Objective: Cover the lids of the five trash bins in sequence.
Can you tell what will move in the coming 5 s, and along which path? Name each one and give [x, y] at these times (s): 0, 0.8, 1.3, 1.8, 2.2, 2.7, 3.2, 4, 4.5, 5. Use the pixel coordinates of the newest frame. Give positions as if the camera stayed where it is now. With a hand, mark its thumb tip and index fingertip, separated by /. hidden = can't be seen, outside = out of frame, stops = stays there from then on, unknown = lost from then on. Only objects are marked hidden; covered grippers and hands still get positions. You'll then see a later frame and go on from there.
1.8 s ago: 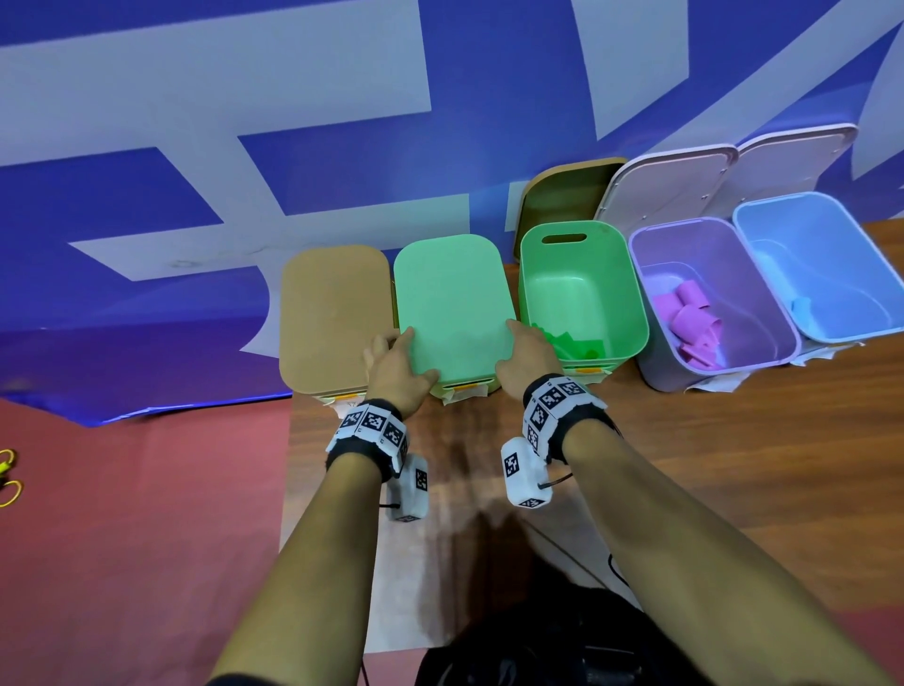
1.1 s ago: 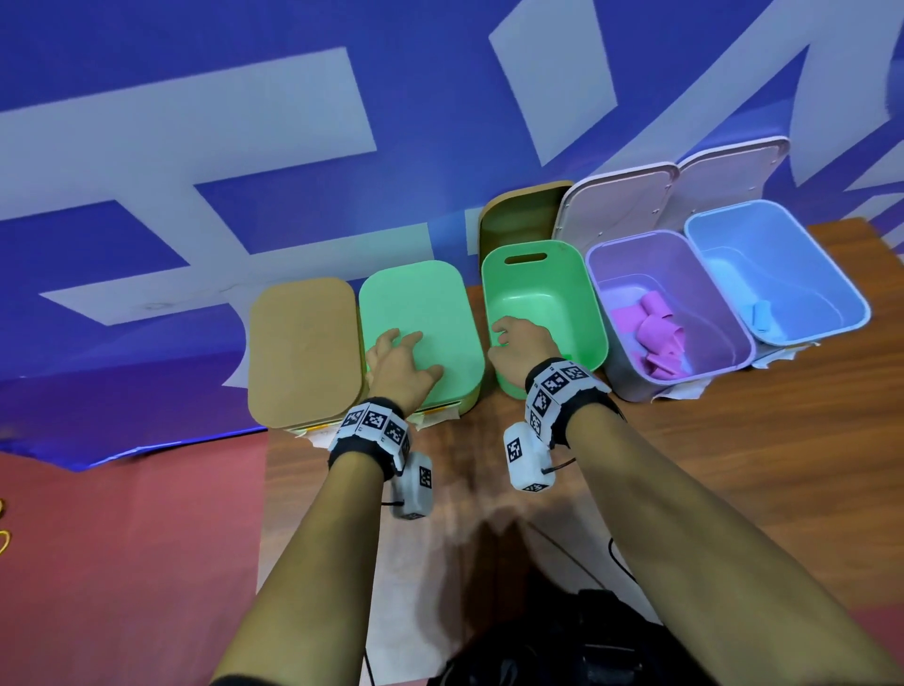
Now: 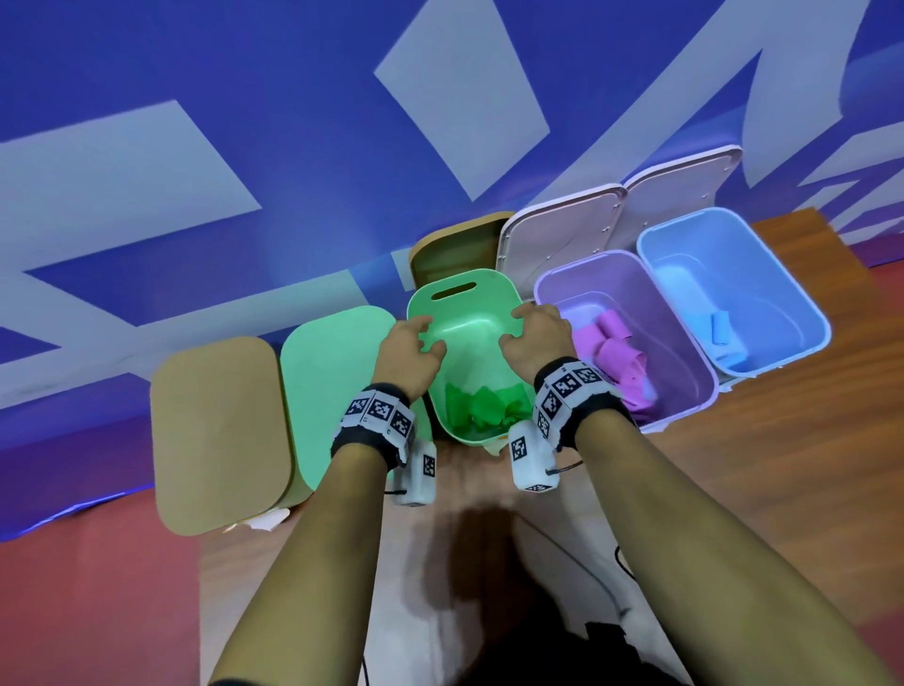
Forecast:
brown bin lid: [456, 253] [456, 252] [455, 246] [449, 244] [454, 254] [448, 261] [454, 286] [469, 339] [478, 361] [477, 357]
left hand: [442, 339]/[429, 313] [431, 254]/[415, 259] [414, 241]/[409, 256] [410, 238]/[405, 245] [401, 263]/[404, 262] [383, 285]/[386, 280] [403, 305]/[405, 318] [445, 404]/[423, 378] [460, 439]/[438, 408] [468, 437]/[451, 414]
right hand: [507, 335]/[514, 309] [477, 267]/[477, 236] [460, 273]/[449, 235] [457, 280]/[437, 233] [479, 278]/[480, 242] [491, 289]/[514, 221] [514, 274]/[519, 261] [542, 373]/[545, 342] [556, 425]/[556, 406] [560, 420]/[553, 398]

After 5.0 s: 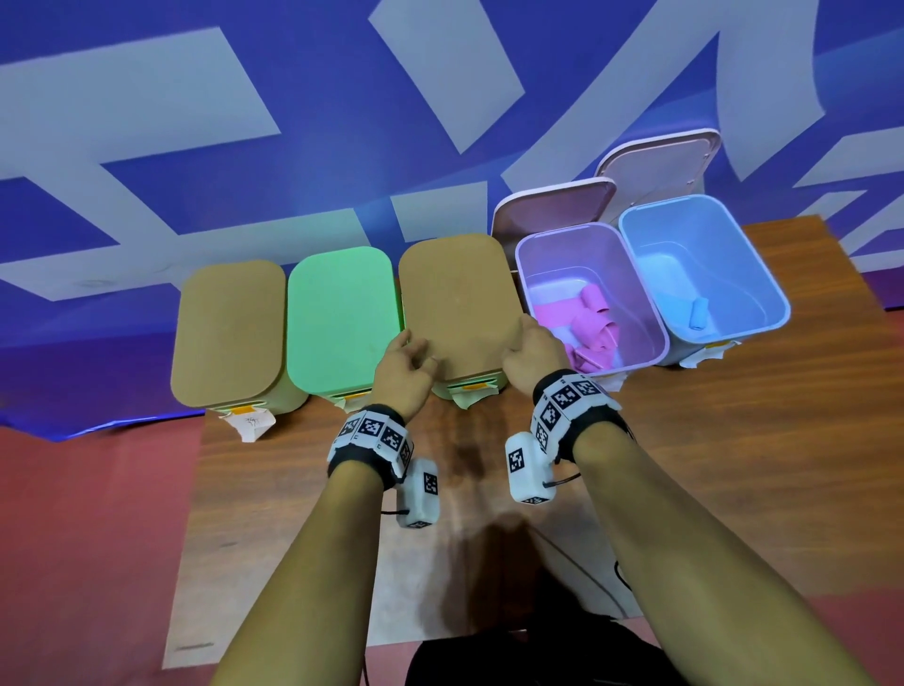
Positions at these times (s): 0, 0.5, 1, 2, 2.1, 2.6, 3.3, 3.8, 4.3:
brown bin lid: [460, 307] [457, 313] [458, 314] [418, 313] stops
pale pink bin lid: [551, 212] [551, 212] [551, 212] [551, 212] [551, 212] [547, 211] [577, 226] [597, 266] [586, 283]
left hand: [431, 359]/[423, 343] [421, 366]/[414, 348] [428, 356]/[418, 339] [514, 247]/[480, 228] [530, 227]/[485, 218] [519, 212]/[500, 214] [544, 244]/[526, 241] [587, 302]/[555, 295] [554, 326]/[533, 308]
right hand: [512, 352]/[512, 337] [516, 351]/[520, 331] [527, 358]/[522, 331] [602, 245]/[611, 218] [610, 232]/[630, 195] [590, 198]/[603, 176] [626, 220]/[644, 210] [652, 290]/[659, 279] [653, 327]/[656, 320]

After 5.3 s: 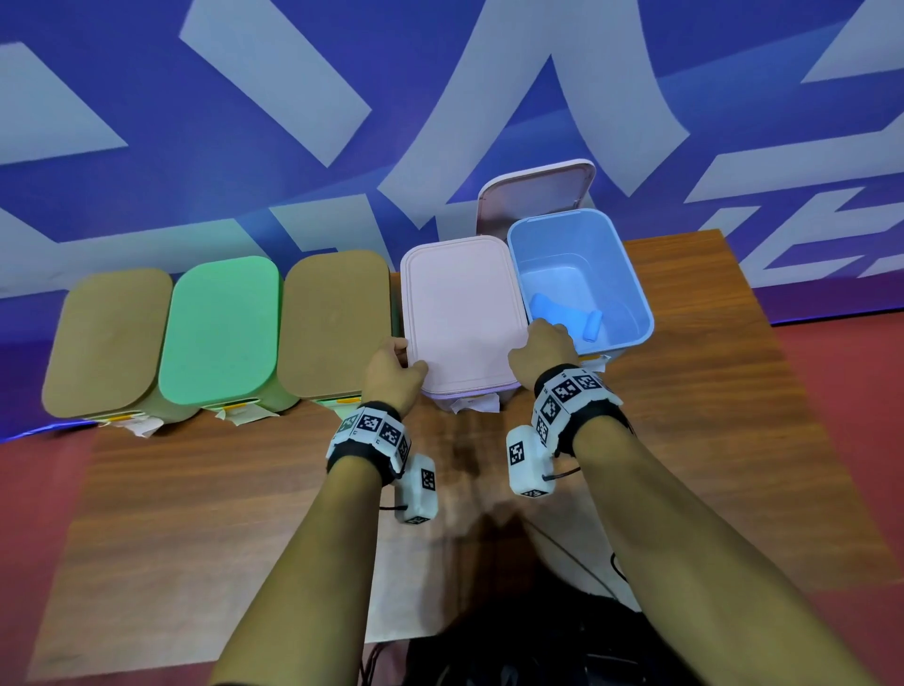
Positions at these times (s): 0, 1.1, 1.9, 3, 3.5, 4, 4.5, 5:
pale pink bin lid: [534, 195] [534, 195] [534, 195] [534, 195] [534, 195] [534, 195] [540, 195] [580, 190]
left hand: [419, 364]/[411, 349] [428, 384]/[406, 354] [425, 380]/[406, 346] [420, 356]/[414, 342] [474, 293]/[468, 270] [510, 200]/[476, 191] [498, 181]/[500, 199] [531, 179]/[533, 193]
right hand: [527, 355]/[532, 341] [535, 367]/[538, 341] [531, 363]/[525, 321] [536, 350]/[521, 329] [577, 300]/[569, 286] [589, 203]/[605, 178] [598, 165]/[600, 170] [650, 165]/[645, 171]

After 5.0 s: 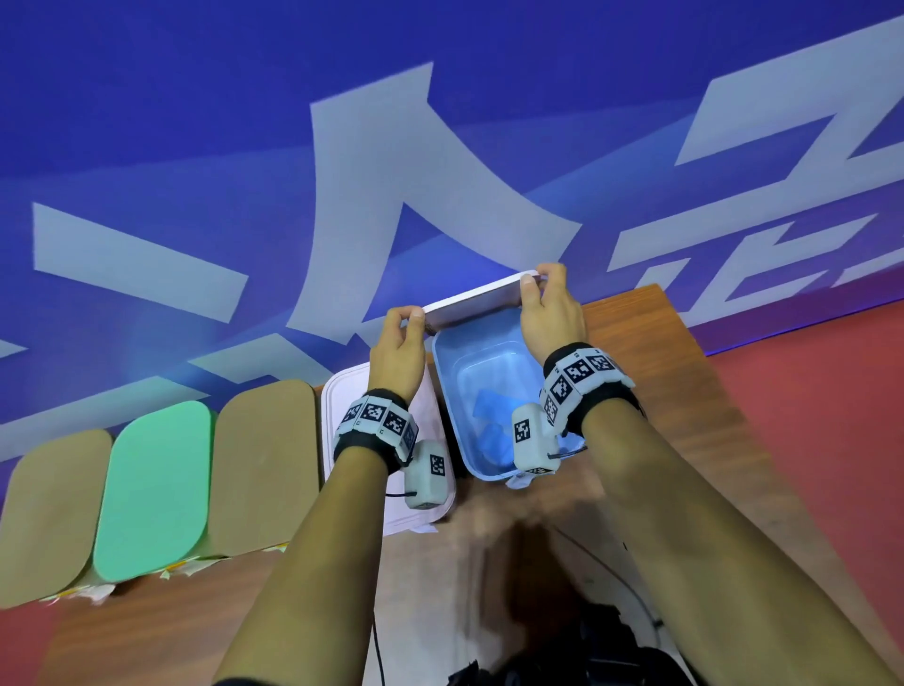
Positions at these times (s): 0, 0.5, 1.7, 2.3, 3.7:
pale pink bin lid: [479, 300] [500, 342] [512, 411] stops
left hand: [417, 310]/[426, 318] [449, 372]/[448, 370] [478, 491]/[462, 454] [501, 498]/[467, 448] [481, 485]/[458, 438]
right hand: [533, 276]/[536, 276] [554, 342]/[570, 342] [582, 473]/[600, 442] [582, 483]/[587, 431] [560, 466]/[564, 410]

